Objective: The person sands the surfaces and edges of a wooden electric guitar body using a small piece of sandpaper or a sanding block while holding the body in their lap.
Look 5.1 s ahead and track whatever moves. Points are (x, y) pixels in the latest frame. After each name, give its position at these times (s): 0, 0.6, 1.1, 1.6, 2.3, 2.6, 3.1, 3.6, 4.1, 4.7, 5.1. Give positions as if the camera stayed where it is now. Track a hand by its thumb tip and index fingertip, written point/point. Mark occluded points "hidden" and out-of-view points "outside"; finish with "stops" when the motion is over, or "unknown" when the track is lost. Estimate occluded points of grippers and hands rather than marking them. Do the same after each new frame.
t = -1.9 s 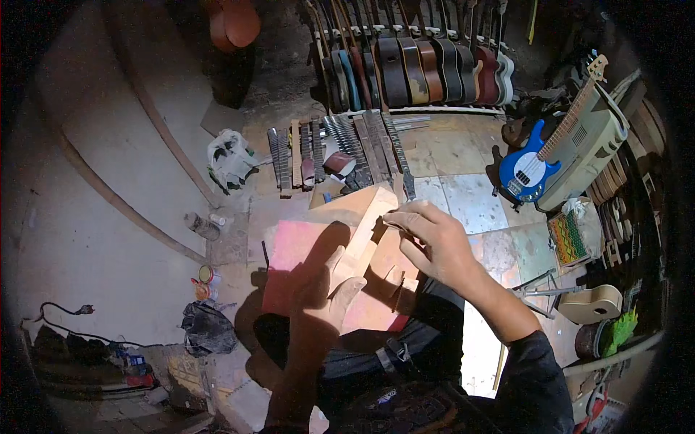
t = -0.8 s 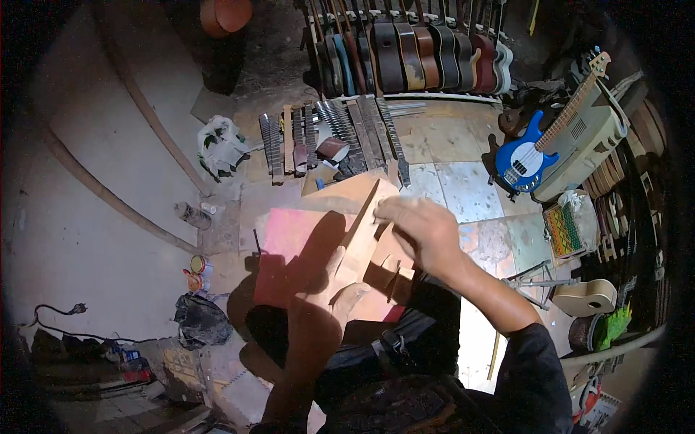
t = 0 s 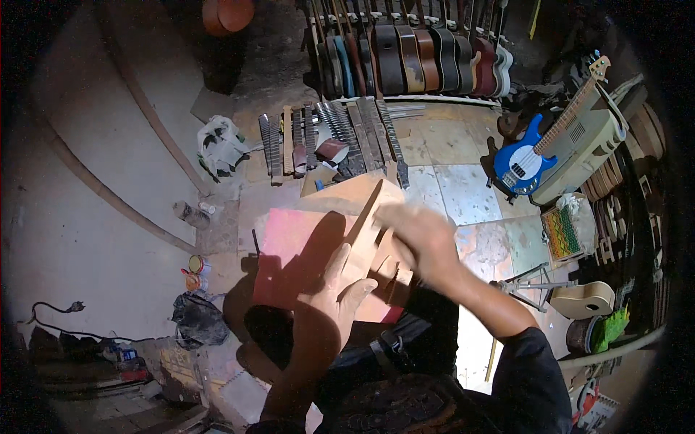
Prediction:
unfinished wooden guitar body: (363, 241) (368, 234) (366, 232) (353, 233) (358, 226) (359, 227) (358, 225) (360, 223) (352, 229) (339, 228) (340, 231)
small piece of sandpaper: (378, 220) (360, 250) (357, 244) (373, 201) (342, 240) (341, 243) (342, 240) (344, 230) (412, 160) (353, 229) (354, 245)
left hand: (361, 284)/(341, 251) (373, 284)/(344, 249) (361, 281)/(342, 245) (347, 274)/(319, 286) (361, 262)/(347, 243) (358, 275)/(352, 245) (356, 278)/(346, 242) (357, 274)/(345, 240) (353, 277)/(322, 273) (324, 267)/(310, 252) (317, 268)/(315, 247)
right hand: (392, 239)/(377, 217) (387, 262)/(365, 242) (385, 261)/(361, 243) (400, 219)/(376, 198) (375, 271)/(344, 245) (369, 276)/(339, 248) (382, 269)/(348, 244) (376, 262)/(346, 236) (403, 202)/(387, 177) (369, 251)/(357, 228) (376, 252)/(355, 235)

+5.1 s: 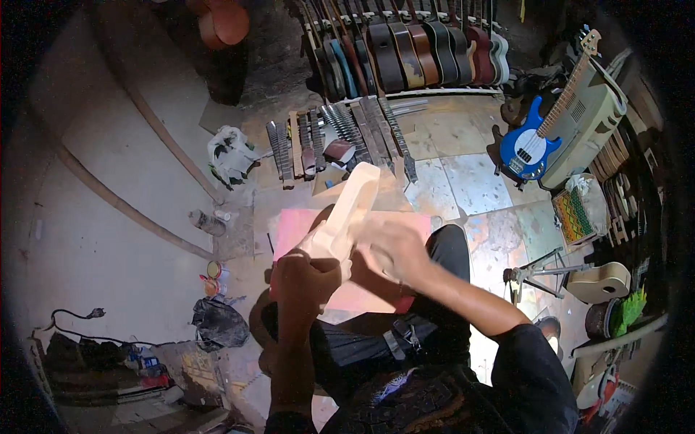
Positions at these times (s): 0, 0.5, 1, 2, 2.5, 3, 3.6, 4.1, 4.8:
unfinished wooden guitar body: (342, 221) (337, 216) (364, 214) (369, 246) (373, 250) (375, 245) (364, 233) (355, 215) (343, 212)
small piece of sandpaper: (356, 233) (346, 236) (332, 209) (381, 246) (401, 248) (405, 209) (363, 222) (341, 222) (383, 157)
left hand: (322, 257)/(320, 239) (343, 249)/(333, 235) (370, 245)/(326, 206) (398, 292)/(344, 227) (408, 302)/(355, 233) (401, 294)/(362, 226) (372, 281)/(352, 242) (350, 268)/(336, 264) (339, 257)/(321, 256)
right hand: (378, 239)/(356, 224) (377, 252)/(352, 241) (370, 239)/(333, 213) (421, 253)/(383, 245) (430, 259)/(401, 252) (434, 246)/(402, 217) (386, 257)/(358, 225) (361, 260)/(339, 227) (384, 205)/(376, 160)

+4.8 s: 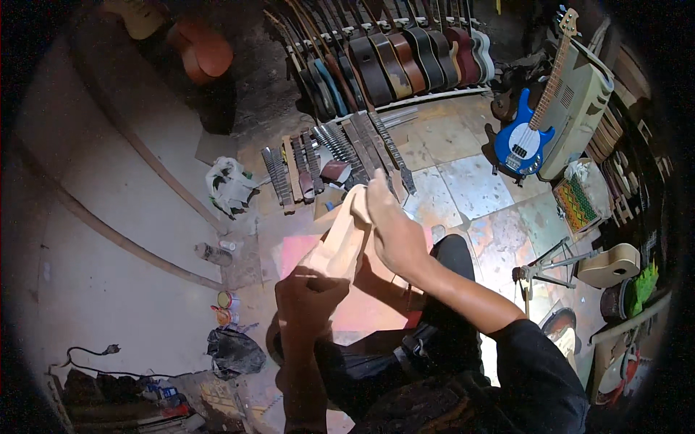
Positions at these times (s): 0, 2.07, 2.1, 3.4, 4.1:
unfinished wooden guitar body: (341, 241) (330, 241) (330, 241) (334, 257) (346, 272)
small piece of sandpaper: (375, 182) (350, 210) (349, 212) (342, 271) (353, 294)
left hand: (341, 284)/(323, 285) (309, 270)/(303, 285) (309, 271)/(303, 286) (344, 302)/(319, 269) (354, 306)/(325, 270)
right hand: (381, 228)/(368, 186) (377, 241)/(347, 210) (378, 240)/(348, 210) (358, 285)/(347, 271) (366, 303)/(353, 299)

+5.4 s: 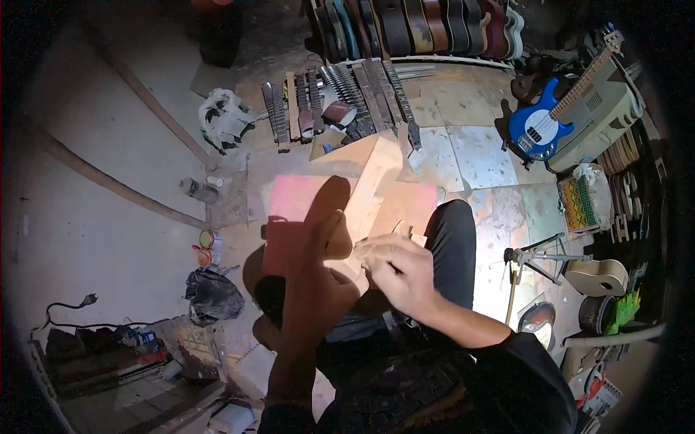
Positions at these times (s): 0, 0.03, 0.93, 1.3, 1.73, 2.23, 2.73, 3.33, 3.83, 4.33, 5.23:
unfinished wooden guitar body: (358, 212) (358, 213) (359, 211) (356, 208) (357, 208) (354, 209) (356, 209) (356, 207) (350, 206) (349, 203) (333, 190)
small piece of sandpaper: (359, 250) (358, 256) (359, 242) (377, 198) (372, 202) (371, 201) (371, 204) (362, 226) (361, 216) (364, 199) (382, 225)
left hand: (338, 273)/(338, 215) (338, 272)/(339, 215) (341, 273)/(334, 211) (343, 266)/(334, 207) (355, 257)/(334, 214) (356, 258)/(332, 220) (359, 260)/(340, 222) (355, 254)/(337, 223) (357, 255)/(336, 222) (359, 250)/(336, 237) (318, 240)/(301, 200)
right hand: (372, 265)/(359, 256) (371, 267)/(357, 259) (371, 258)/(361, 251) (385, 227)/(378, 213) (389, 216)/(376, 202) (388, 215)/(374, 202) (385, 225)/(371, 209) (383, 238)/(367, 223) (376, 231)/(362, 216) (377, 216)/(364, 205) (395, 234)/(382, 204)

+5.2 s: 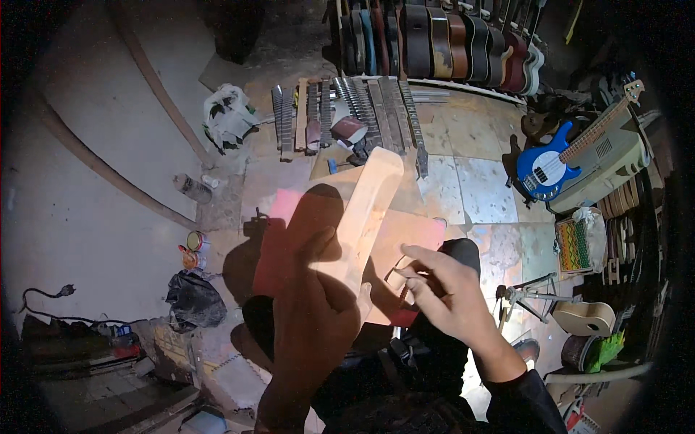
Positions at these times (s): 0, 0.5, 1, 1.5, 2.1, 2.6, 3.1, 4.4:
unfinished wooden guitar body: (357, 228) (361, 238) (364, 236) (358, 230) (341, 218) (359, 233) (313, 217) (295, 232)
small piece of sandpaper: (403, 271) (398, 267) hidden hidden (366, 264) (394, 248) (412, 237) (405, 236)
left hand: (331, 282)/(320, 236) (367, 289)/(343, 242) (371, 288)/(346, 244) (363, 281)/(339, 242) (320, 266)/(302, 278) (363, 283)/(330, 274) (292, 213)/(266, 198) (243, 168)/(229, 155)
right hand: (415, 283)/(406, 249) (402, 268)/(379, 231) (404, 252)/(385, 218) (402, 244)/(380, 204) (382, 277)/(356, 224) (425, 225)/(403, 159) (410, 245)/(400, 221) (404, 234)/(398, 235)

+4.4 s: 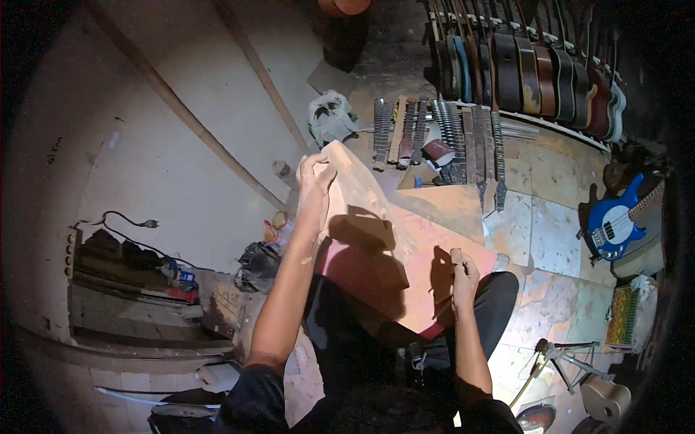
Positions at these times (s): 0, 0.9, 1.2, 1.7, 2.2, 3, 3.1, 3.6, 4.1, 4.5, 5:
unfinished wooden guitar body: (359, 226) (410, 221) (409, 225) (412, 225) (408, 225) (410, 216) (412, 219) (417, 230) (412, 231) (413, 235) (417, 235)
small piece of sandpaper: (456, 256) (451, 242) (442, 242) (438, 257) (482, 223) (480, 206) (486, 193) (469, 185) (453, 187) (422, 211) (422, 214)
left hand: (329, 168)/(321, 157) (421, 203)/(398, 180) (417, 202)/(393, 181) (425, 204)/(403, 187) (417, 201)/(395, 185) (435, 201)/(412, 172) (425, 213)/(410, 182) (432, 238)/(412, 202) (423, 243)/(402, 210) (422, 245)/(402, 214) (424, 246)/(408, 215)
right hand: (455, 254)/(451, 255) (444, 245)/(449, 238) (458, 279)/(446, 244) (460, 285)/(442, 261) (484, 257)/(480, 226) (491, 247)/(483, 207) (492, 238)/(483, 197) (486, 225)/(467, 186) (472, 229)/(452, 188) (439, 252)/(421, 214) (440, 256)/(423, 215)

